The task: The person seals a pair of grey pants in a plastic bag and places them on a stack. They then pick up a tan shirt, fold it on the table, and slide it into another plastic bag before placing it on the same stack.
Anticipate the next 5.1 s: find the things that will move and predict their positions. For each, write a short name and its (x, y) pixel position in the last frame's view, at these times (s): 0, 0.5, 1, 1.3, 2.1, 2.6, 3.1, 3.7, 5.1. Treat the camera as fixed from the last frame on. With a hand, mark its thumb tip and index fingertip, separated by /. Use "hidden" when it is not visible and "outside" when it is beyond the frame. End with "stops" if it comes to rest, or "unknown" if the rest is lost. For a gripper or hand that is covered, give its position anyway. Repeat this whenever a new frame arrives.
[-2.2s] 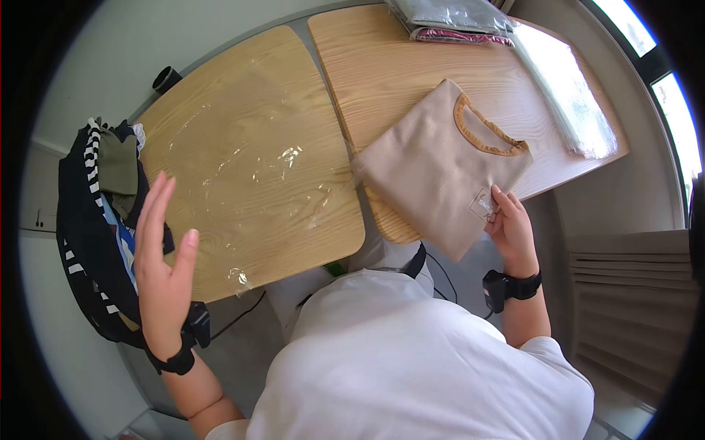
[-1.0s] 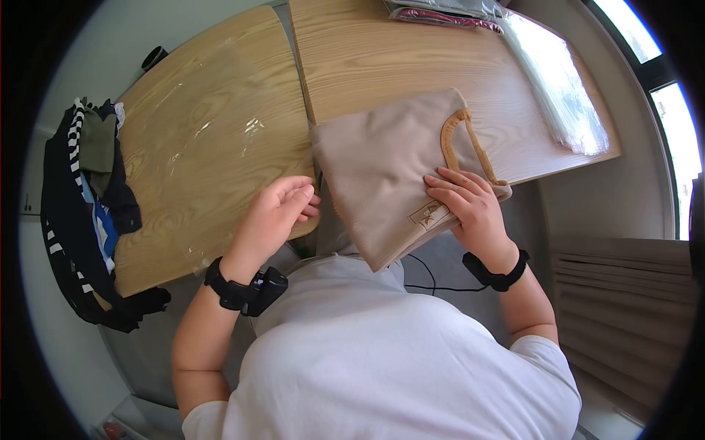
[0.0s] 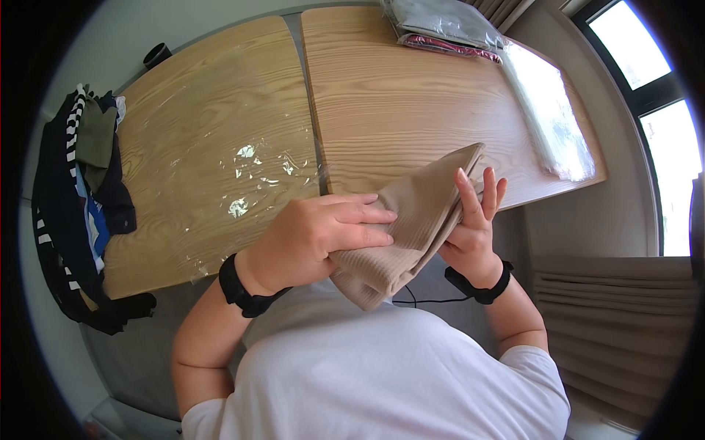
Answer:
tan folded shirt: (410, 223) (390, 137) (310, 180) (267, 199) (224, 142) (239, 157) (240, 154) (232, 156) (216, 140)
clear plastic bag: (226, 159) (223, 160) (207, 144) (205, 139) (202, 137) (207, 142) (211, 141) (219, 148) (213, 147)
left hand: (357, 248)/(385, 238) (226, 289)/(221, 246) (192, 220)/(187, 172) (182, 214)/(170, 160) (231, 215)/(218, 167) (216, 227)/(213, 184) (223, 222)/(212, 181) (212, 244)/(205, 253) (217, 241)/(210, 256)
right hand: (429, 227)/(434, 220) (421, 190)/(410, 166) (339, 227)/(340, 199) (283, 221)/(296, 204) (231, 139)/(254, 141) (266, 141)/(271, 148) (267, 136)/(271, 135) (241, 232)/(202, 220) (237, 157)/(232, 165)

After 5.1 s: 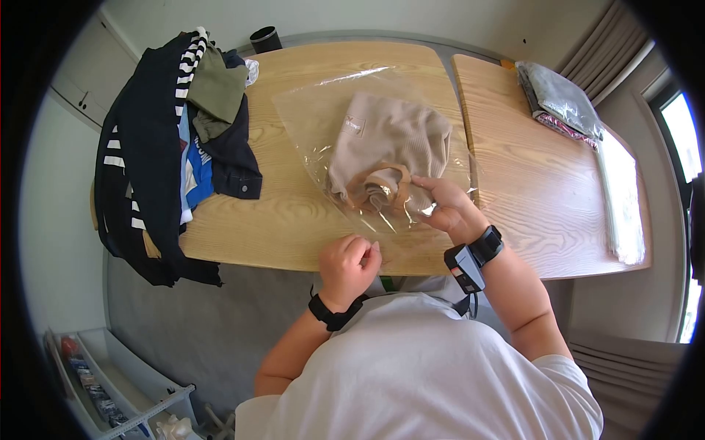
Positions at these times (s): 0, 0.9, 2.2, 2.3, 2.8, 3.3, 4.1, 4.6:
tan folded shirt: (390, 151) (359, 130) (354, 120) (354, 121) (352, 117) stops
clear plastic bag: (377, 154) (370, 157) (368, 157) (367, 157) (358, 149) (351, 148) stops
left hand: (374, 245)/(365, 256) (359, 246)/(349, 260) (356, 247)/(346, 262) stops
right hand: (410, 175)/(397, 179) (348, 168)/(345, 172) (394, 137)/(391, 121) (374, 166)/(371, 141) (333, 198)/(315, 165) (343, 174)/(326, 147) (331, 177)/(318, 142) (303, 149)/(295, 125)

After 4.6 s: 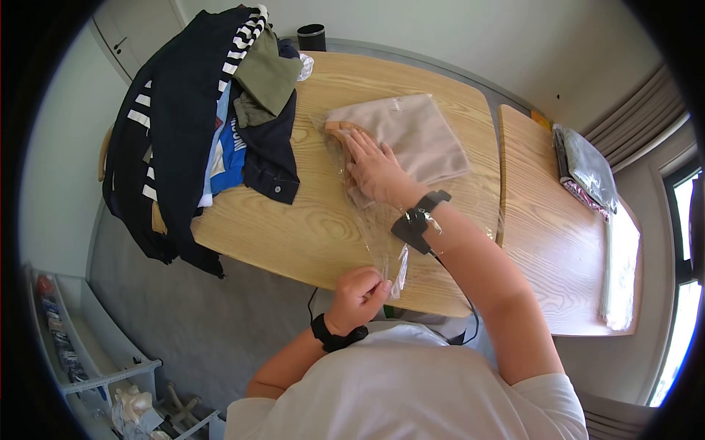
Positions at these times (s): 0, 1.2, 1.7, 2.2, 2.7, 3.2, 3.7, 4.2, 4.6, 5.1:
tan folded shirt: (399, 143) (394, 147) (395, 161) (403, 163) (402, 170) (402, 170) (402, 170) (401, 165) stops
clear plastic bag: (408, 181) (405, 186) (402, 207) (409, 208) stops
left hand: (387, 283)/(373, 294) (383, 282)/(373, 292) (296, 259)/(301, 271) (331, 223)/(324, 235) (335, 229)/(328, 247) (333, 225)/(329, 246) (331, 223)/(334, 246) (334, 235)/(333, 248) (354, 239)/(351, 258) (351, 241)/(350, 257)
right hand: (349, 166)/(346, 138) (372, 233)/(363, 198) (485, 212)/(482, 216) (477, 208)/(474, 215) (423, 340)/(408, 316) (402, 324)/(396, 292) (413, 281)/(426, 244) (429, 218)/(439, 189) (439, 214)/(455, 186) (443, 212)/(453, 190)

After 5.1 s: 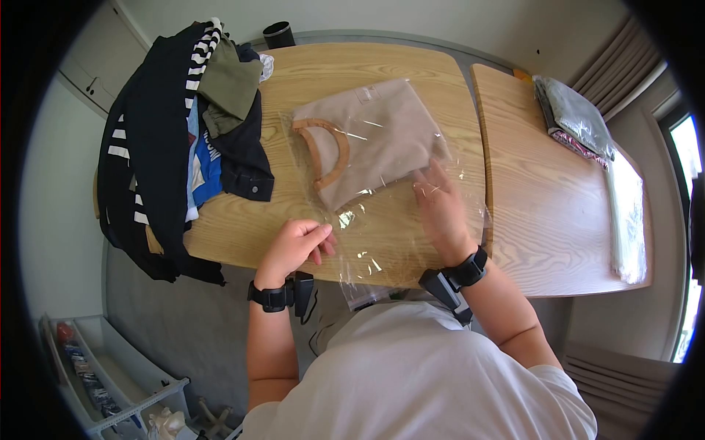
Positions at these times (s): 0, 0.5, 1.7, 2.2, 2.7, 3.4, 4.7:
tan folded shirt: (369, 141) (366, 137) (365, 140) (381, 171) (386, 188) (386, 188) (386, 206)
clear plastic bag: (383, 187) (382, 185) (381, 191) (388, 219) (390, 227) (383, 234) (380, 204)
left hand: (329, 227)/(333, 243) (324, 227)/(328, 243) (291, 220)/(292, 188) (302, 256)/(301, 222) (309, 270)/(322, 257) (298, 267)/(303, 256) (294, 238)/(298, 263)
right hand: (421, 182)/(430, 157) (389, 198)/(386, 172) (467, 154)/(469, 147) (482, 229)/(477, 201) (485, 253)/(461, 227) (462, 261)/(445, 242) (470, 223)/(470, 235)

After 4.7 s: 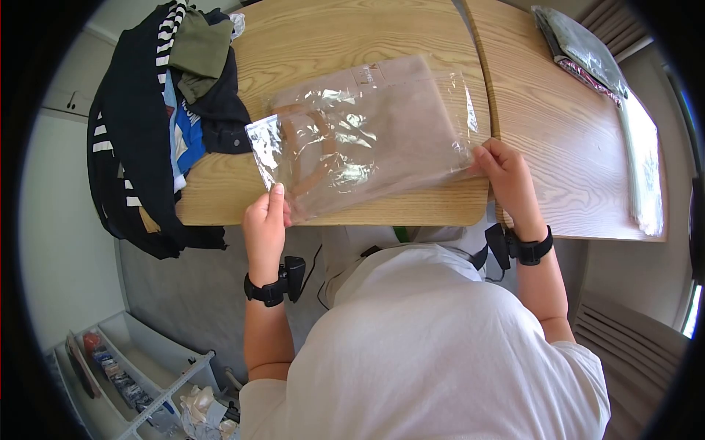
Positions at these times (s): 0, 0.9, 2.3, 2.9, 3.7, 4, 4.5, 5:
left hand: (278, 185)/(287, 211) (291, 191)/(286, 220) (379, 179)/(377, 118) (378, 180)/(377, 122) unknown
right hand: (474, 149)/(476, 164) (479, 141)/(480, 155) (397, 152)/(390, 111) stops

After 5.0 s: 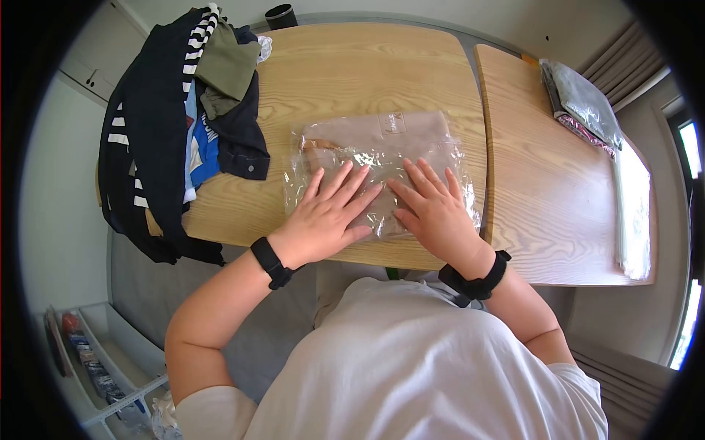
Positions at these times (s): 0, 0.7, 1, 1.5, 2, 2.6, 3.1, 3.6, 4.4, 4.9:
tan folded shirt: (380, 174) (380, 168) (379, 172) (383, 176) (386, 186) (387, 199) (387, 202) (384, 200) (417, 189) (408, 183)
clear plastic bag: (380, 176) (380, 169) (379, 172) (383, 176) (389, 187) (385, 199) (383, 202) (381, 200) (411, 190) (403, 186)
right hand: (398, 215)/(391, 182) (401, 210)/(400, 173) (453, 204)/(449, 171) (459, 237)/(456, 208) (474, 204)/(477, 172) (471, 174)/(467, 170) (460, 183)/(460, 195) (458, 186)/(463, 196) (433, 259)/(412, 257) (438, 213)/(422, 198)

